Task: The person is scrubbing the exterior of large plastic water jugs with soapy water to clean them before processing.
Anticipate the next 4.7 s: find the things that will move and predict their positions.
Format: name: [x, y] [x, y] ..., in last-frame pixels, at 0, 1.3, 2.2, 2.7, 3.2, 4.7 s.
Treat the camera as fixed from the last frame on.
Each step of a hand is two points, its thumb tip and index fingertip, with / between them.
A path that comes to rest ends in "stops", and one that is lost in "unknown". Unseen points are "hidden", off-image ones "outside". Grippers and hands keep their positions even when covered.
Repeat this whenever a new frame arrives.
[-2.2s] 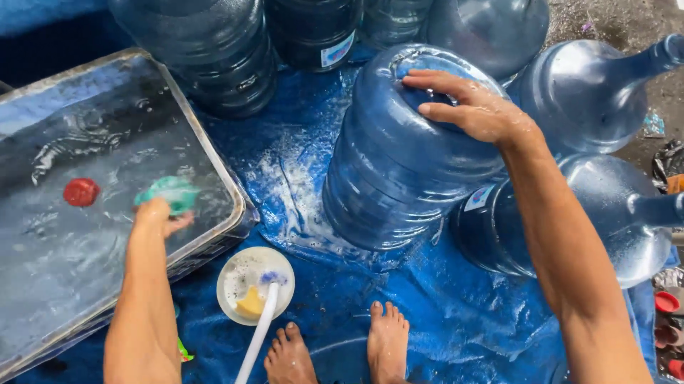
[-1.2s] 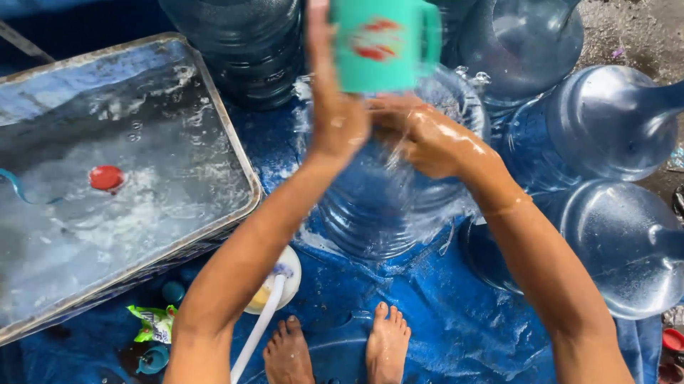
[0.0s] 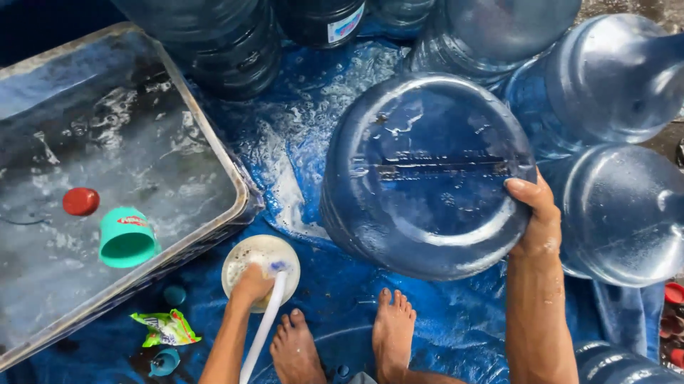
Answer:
large blue plastic water jug: [427, 176] [427, 145] [411, 151] [408, 146] [408, 157] [406, 142]
small wooden scrub brush: hidden [255, 259] [387, 142] [420, 215] [349, 138] [393, 191]
left hand: [276, 278]/[260, 274] [261, 268]/[245, 262] [418, 162]/[430, 112] [418, 203]/[428, 158] [365, 168]/[360, 89] [394, 175]/[370, 123]
right hand: [508, 186]/[507, 151] [523, 152]/[516, 124] [485, 143]/[522, 130] [482, 147]/[523, 135] [467, 185]/[511, 172] [471, 145]/[515, 124]

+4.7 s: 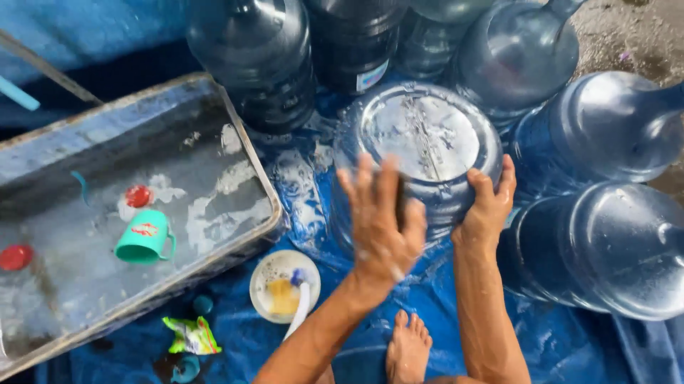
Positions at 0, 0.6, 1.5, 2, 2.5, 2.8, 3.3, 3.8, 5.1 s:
large blue plastic water jug: [415, 171] [406, 169] [409, 181] [382, 196] [382, 206] [383, 196] [380, 193] [394, 180] [371, 189]
small wooden scrub brush: [398, 201] [334, 135] [359, 190] [354, 136] hidden hidden hidden hidden [352, 152]
left hand: [399, 188]/[379, 147] [355, 158]/[340, 102] [379, 187]/[347, 134] [370, 165]/[365, 112] [446, 175]/[458, 132] [428, 148]/[438, 117] [407, 205]/[419, 163] [373, 186]/[374, 143] [370, 181]/[348, 127]
right hand: [469, 173]/[508, 157] [469, 162]/[484, 133] [469, 178]/[488, 149] [448, 203]/[471, 161] [439, 204]/[456, 157] [444, 199]/[458, 154] [451, 184]/[463, 149] [466, 164]/[477, 140] [433, 174]/[454, 144]

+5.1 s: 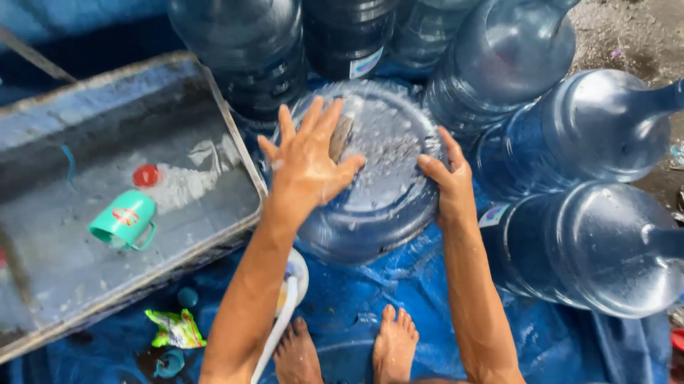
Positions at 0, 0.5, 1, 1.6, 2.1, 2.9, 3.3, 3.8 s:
large blue plastic water jug: [361, 171] [375, 165] [384, 160] [386, 155] [388, 172] [376, 190] [377, 168] [388, 154]
small wooden scrub brush: [342, 130] [354, 128] [365, 124] [370, 121] [379, 140] [409, 200] [342, 177] [351, 193]
left hand: [359, 161]/[339, 105] [367, 146]/[344, 100] [376, 144]/[358, 96] [383, 140]/[362, 90] [387, 165]/[385, 115] [398, 234]/[411, 175] [346, 199]/[346, 135] [364, 201]/[351, 153]
right hand: [425, 157]/[447, 127] [442, 207]/[445, 197] [453, 180]/[468, 169] [461, 175]/[474, 168] [464, 147]/[462, 116] [461, 165]/[450, 135] [452, 167]/[454, 133] [453, 155]/[474, 132]

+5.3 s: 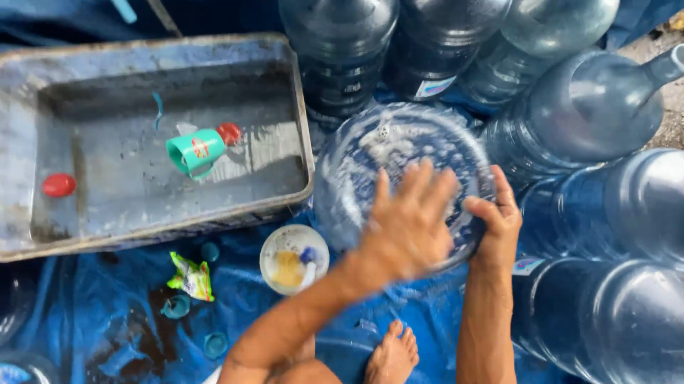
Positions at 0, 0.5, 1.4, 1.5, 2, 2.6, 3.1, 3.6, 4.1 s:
large blue plastic water jug: [404, 190] [415, 173] [449, 181] [450, 183] [455, 183] [464, 171] [439, 156] [435, 161] [449, 163]
green plastic mug: [196, 150] [196, 150] [196, 150] [196, 150] [196, 150] [210, 168] [275, 129] [477, 78] [269, 106]
small wooden scrub brush: hidden [382, 188] [367, 200] [327, 200] hidden hidden hidden hidden hidden
left hand: [436, 224]/[444, 169] [394, 212]/[401, 171] [377, 218]/[352, 178] [340, 219]/[317, 180] [282, 237]/[283, 224] [193, 194]/[182, 175] [274, 154]/[283, 143] [464, 89]/[445, 48] [268, 119]/[236, 88]
right hand: [472, 207]/[498, 171] [488, 190]/[507, 158] [523, 193]/[540, 174] [535, 201]/[550, 182] [517, 171]/[522, 142] [528, 156]/[511, 124] [462, 130]/[459, 110] [457, 130]/[454, 108] [482, 143]/[473, 126]

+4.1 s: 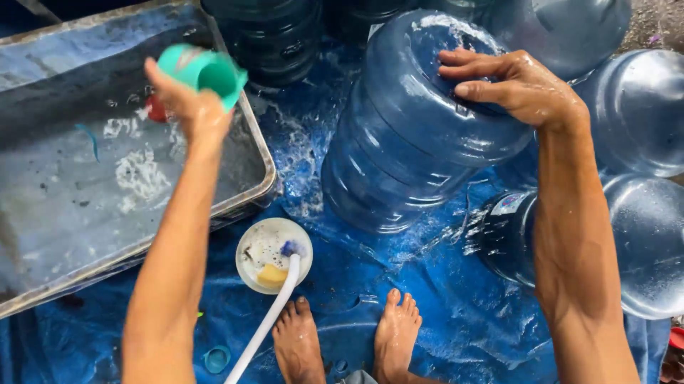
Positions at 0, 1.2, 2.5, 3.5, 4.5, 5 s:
large blue plastic water jug: [424, 121] [400, 150] [441, 136] [434, 127] [425, 120] [433, 125]
green plastic mug: [201, 77] outside [191, 99] stops
left hand: [204, 92]/[152, 58] [369, 33]/outside [189, 181]/[197, 179] [307, 140]/[306, 128] [282, 55]/[303, 103] [216, 135]/[233, 145]
right hand: [460, 92]/[447, 72] [390, 139]/[379, 104] [463, 137]/[454, 84] [459, 124]/[453, 73] [445, 108]/[442, 63] [462, 90]/[458, 57]

